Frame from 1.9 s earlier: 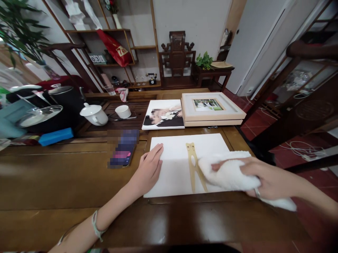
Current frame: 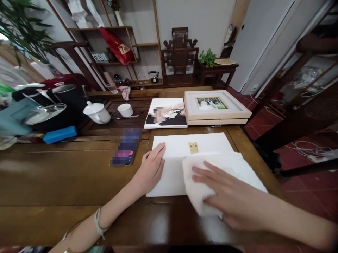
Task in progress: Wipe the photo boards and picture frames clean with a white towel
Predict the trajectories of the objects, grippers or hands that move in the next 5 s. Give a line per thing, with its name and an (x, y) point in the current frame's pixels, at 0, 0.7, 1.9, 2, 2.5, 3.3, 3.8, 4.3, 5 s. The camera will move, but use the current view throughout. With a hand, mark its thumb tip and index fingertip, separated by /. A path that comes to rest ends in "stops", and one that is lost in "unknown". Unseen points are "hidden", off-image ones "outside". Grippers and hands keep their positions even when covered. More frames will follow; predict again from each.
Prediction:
white towel: (218, 180) (190, 185) (205, 186) (207, 188) (170, 139) (202, 140) (200, 141) (209, 144) (221, 150)
right hand: (218, 210)/(208, 207) (177, 215)/(173, 207) (196, 213)/(192, 207) (197, 202)/(194, 199) (163, 133)/(158, 132) (189, 131)/(185, 131) (187, 134)/(185, 135) unknown

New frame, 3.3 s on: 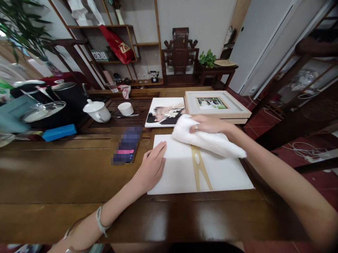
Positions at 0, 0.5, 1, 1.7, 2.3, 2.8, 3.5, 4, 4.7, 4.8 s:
white towel: (203, 138) (201, 139) (210, 143) (221, 148) (229, 166) (220, 148) (224, 149) (224, 161) (225, 180) (221, 165)

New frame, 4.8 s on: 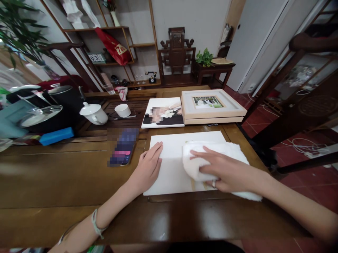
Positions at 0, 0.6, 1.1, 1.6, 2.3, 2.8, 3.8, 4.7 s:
white towel: (215, 164) (211, 177) (190, 164) (187, 144) (192, 152) (198, 173) hidden (182, 138)
right hand: (212, 182)/(203, 181) (213, 200)/(206, 199) (188, 185)/(181, 182) (177, 159)/(169, 154) (189, 173)/(183, 169) (202, 190)/(192, 194) unknown

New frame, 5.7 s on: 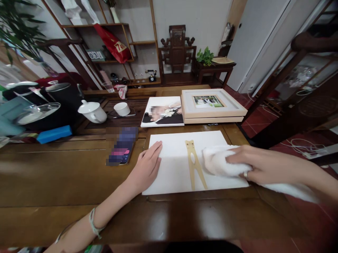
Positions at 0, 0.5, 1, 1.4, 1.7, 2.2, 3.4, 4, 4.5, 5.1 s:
white towel: (235, 166) (222, 158) (215, 143) (222, 161) (220, 157) (230, 178) (200, 145) (186, 145) (188, 182) (199, 180)
right hand: (245, 167)/(233, 167) (239, 176)/(223, 179) (222, 159)/(216, 161) (240, 181)/(225, 185) (220, 174)/(218, 174) (234, 200)/(229, 203) (185, 163)/(184, 159) (170, 159)/(168, 156) (170, 207)/(170, 197) (194, 204)/(190, 202)

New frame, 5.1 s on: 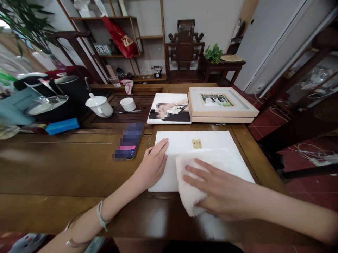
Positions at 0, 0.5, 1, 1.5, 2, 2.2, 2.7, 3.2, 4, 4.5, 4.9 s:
white towel: (207, 180) (177, 136) (233, 138) (230, 144) (230, 158) (228, 142) (234, 165) (230, 155) (228, 161) (222, 161) (216, 176)
right hand: (202, 203)/(197, 202) (167, 131)/(161, 128) (224, 128)/(218, 131) (224, 148)/(224, 150) (245, 174)/(232, 176) (220, 154)/(213, 152) (232, 199)/(235, 193) (225, 180)/(227, 178) (227, 180)/(220, 180) (210, 175)/(200, 172) (208, 199)/(197, 196)

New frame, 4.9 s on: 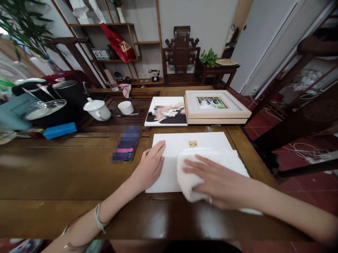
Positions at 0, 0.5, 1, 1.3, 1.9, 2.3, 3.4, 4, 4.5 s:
white towel: (211, 175) (190, 176) (193, 148) (192, 189) (176, 137) (188, 138) (223, 141) (235, 179) (219, 144)
right hand: (204, 198)/(193, 195) (175, 200)/(167, 196) (185, 167)/(175, 161) (187, 209)/(176, 207) (171, 133)/(164, 131) unknown

